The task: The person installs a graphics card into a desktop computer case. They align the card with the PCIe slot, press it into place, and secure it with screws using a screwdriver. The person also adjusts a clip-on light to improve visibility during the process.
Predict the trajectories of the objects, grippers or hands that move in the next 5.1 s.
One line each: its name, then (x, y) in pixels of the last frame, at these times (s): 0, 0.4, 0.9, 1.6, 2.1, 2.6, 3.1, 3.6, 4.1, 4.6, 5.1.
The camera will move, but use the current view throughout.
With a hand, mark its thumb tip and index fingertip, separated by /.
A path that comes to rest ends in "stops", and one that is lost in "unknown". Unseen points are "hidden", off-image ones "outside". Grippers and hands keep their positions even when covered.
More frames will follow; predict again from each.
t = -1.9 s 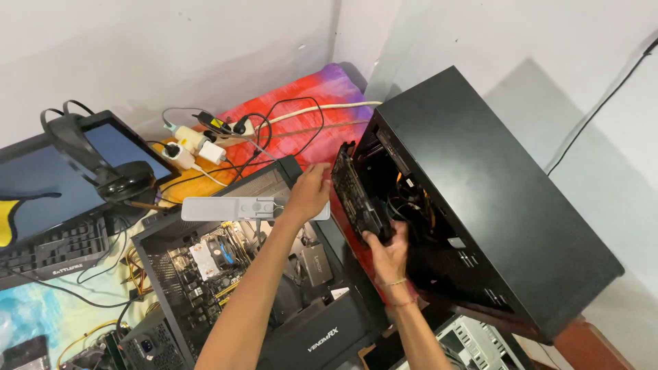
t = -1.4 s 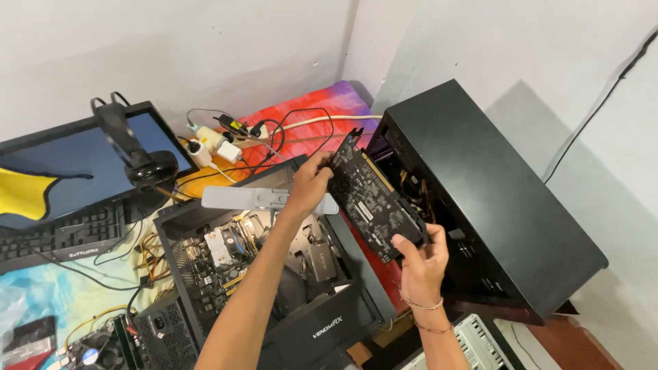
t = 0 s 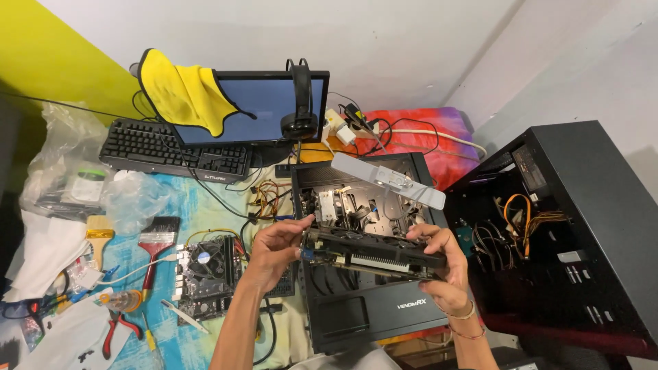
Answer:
black ASUS graphics card: (372, 254) (364, 258) (362, 254) (363, 250) (356, 241) (354, 247) (354, 248) (366, 238) (371, 243) (362, 242) (358, 244)
black power supply unit: (278, 275) (278, 275) (278, 275) (278, 275) (278, 275) (278, 275) (278, 275) (278, 275) (278, 275) (278, 275) (273, 262)
left hand: (304, 252)/(300, 232) (294, 253)/(291, 233) (292, 252)/(290, 229) (301, 253)/(305, 222) (298, 227)/(291, 206) (290, 225)/(284, 260) (292, 230)/(281, 265) (315, 245)/(319, 230) (334, 256)/(329, 233) (334, 262)/(323, 242) (292, 290)/(280, 236)
right hand: (423, 286)/(430, 255) (412, 287)/(420, 258) (413, 276)/(418, 249) (407, 243)/(391, 245) (421, 234)/(369, 281) (386, 264)/(397, 304) (389, 264)/(396, 292) (402, 260)/(405, 259) (422, 221)/(414, 239) (392, 224)/(389, 233) (392, 212)/(385, 226)

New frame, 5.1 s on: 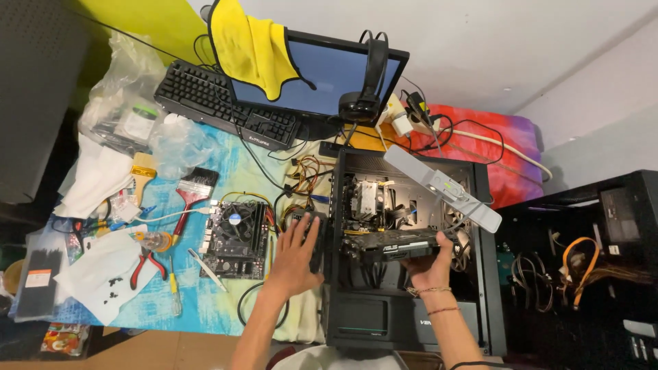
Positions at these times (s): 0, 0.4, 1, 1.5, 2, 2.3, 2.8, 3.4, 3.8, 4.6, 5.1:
black ASUS graphics card: (394, 246) (381, 247) (360, 258) (359, 264) (368, 267) (373, 268) (377, 274) (382, 277) (387, 276) (419, 273) (407, 275)
black power supply unit: (302, 242) (286, 237) (274, 196) (299, 206) (297, 201) (300, 202) stops
left hand: (317, 276)/(317, 220) (290, 271)/(312, 212) (281, 234)/(286, 183) (277, 235)/(307, 229) (292, 220)/(284, 227) (287, 235)/(292, 224) (323, 250)/(325, 250) (323, 247)/(324, 249) (336, 246)/(324, 235) (341, 251)/(323, 223) (333, 245)/(332, 225)
right hand: (442, 224)/(426, 234) (431, 238)/(415, 234) (409, 260)/(395, 255) (408, 265)/(392, 260) (415, 265)/(399, 252) (418, 262)/(402, 252) (422, 266)/(407, 255) (430, 269)/(409, 255) (437, 269)/(415, 255) (467, 255)/(440, 238) (453, 255)/(422, 244)

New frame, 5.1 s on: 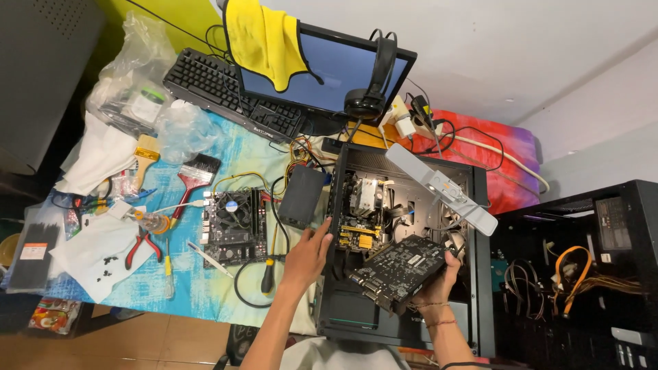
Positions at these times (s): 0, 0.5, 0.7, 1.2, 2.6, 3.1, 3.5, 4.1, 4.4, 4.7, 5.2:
black ASUS graphics card: (401, 270) (390, 273) (389, 268) (398, 264) (384, 240) (376, 237) (382, 235) (386, 240) (380, 237) stops
left hand: (329, 236)/(329, 218) (312, 252)/(311, 218) (313, 246)/(310, 219) (305, 234)/(301, 217) (316, 229)/(319, 220) (322, 224)/(327, 216) (354, 242)/(359, 218) (347, 243)/(354, 232) (343, 244)/(350, 231) stops
right hand: (447, 252)/(418, 241) (438, 260)/(414, 247) (435, 260)/(418, 247) (450, 256)/(428, 250) (429, 230)/(422, 245) (411, 225)/(415, 245) (414, 224)/(413, 242) (413, 244)/(411, 245) (407, 242)/(409, 242) stops

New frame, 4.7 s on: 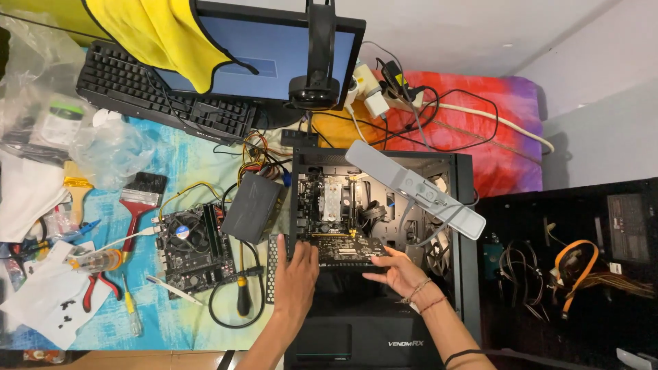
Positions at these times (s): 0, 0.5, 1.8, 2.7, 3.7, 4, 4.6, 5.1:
black ASUS graphics card: (344, 253) (345, 255) (342, 247) (345, 241) (346, 243) (346, 242) (346, 239) (343, 237)
left hand: (302, 272)/(307, 254) (302, 273)/(307, 254) (304, 259)/(323, 238) (307, 258)/(317, 233) (308, 257)/(316, 238) (309, 258)/(317, 238) (319, 268)/(316, 238) (313, 271)/(312, 241)
right hand: (374, 258)/(383, 246) (376, 262)/(386, 253) (376, 245)/(375, 243) (371, 243)/(381, 238) (370, 252)/(382, 239) (370, 252)/(383, 240) (370, 243)/(379, 239) (360, 238)/(374, 229)

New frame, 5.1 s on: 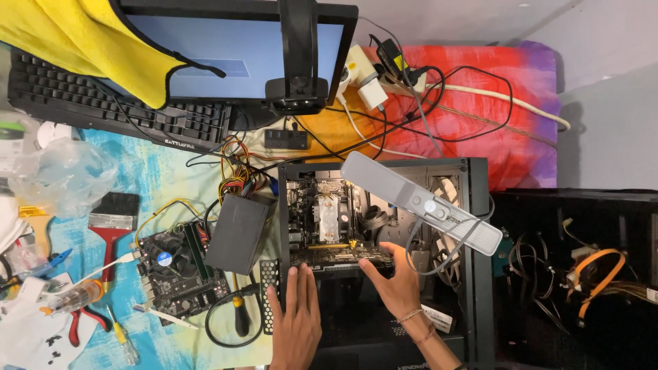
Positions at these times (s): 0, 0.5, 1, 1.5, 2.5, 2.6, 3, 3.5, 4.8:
left hand: (314, 302)/(310, 270) (310, 269)/(306, 264) (302, 265)/(277, 260) (303, 261)/(279, 259) (308, 263)/(281, 260) (309, 264)/(282, 259) (308, 265)/(278, 256) (308, 263)/(281, 257) (307, 282)/(276, 265)
right hand: (364, 261)/(378, 245) (363, 260)/(373, 265) (363, 261)/(379, 264) (361, 258)/(378, 265) (362, 257)/(383, 264) (362, 257)/(380, 263) (377, 253)/(382, 252) (343, 267)/(355, 252) (317, 283)/(318, 255)

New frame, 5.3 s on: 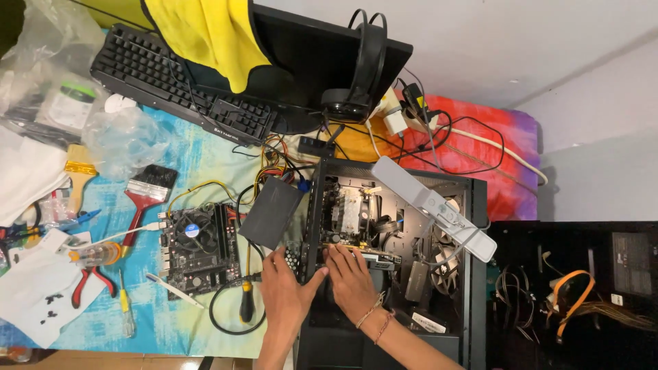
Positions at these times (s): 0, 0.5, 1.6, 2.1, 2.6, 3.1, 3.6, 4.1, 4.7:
perforated black slot cover: (293, 263) (296, 277) (288, 279) (289, 281) (289, 277) (289, 273) (292, 269) (296, 268) (293, 273)
left hand: (323, 269)/(282, 248) (317, 272)/(303, 253) (297, 272)/(297, 260) (295, 275)/(299, 271) (296, 262)/(300, 250) (299, 260)/(297, 244) (300, 253)/(288, 247) (302, 255)/(296, 263) (301, 259)/(304, 240)
right hand: (331, 271)/(326, 256) (332, 269)/(324, 254) (298, 276)/(310, 277) (300, 276)/(315, 269) (298, 275)/(310, 269) (318, 261)/(319, 250) (320, 262)/(316, 254) (328, 263)/(323, 262) (327, 263)/(321, 259)

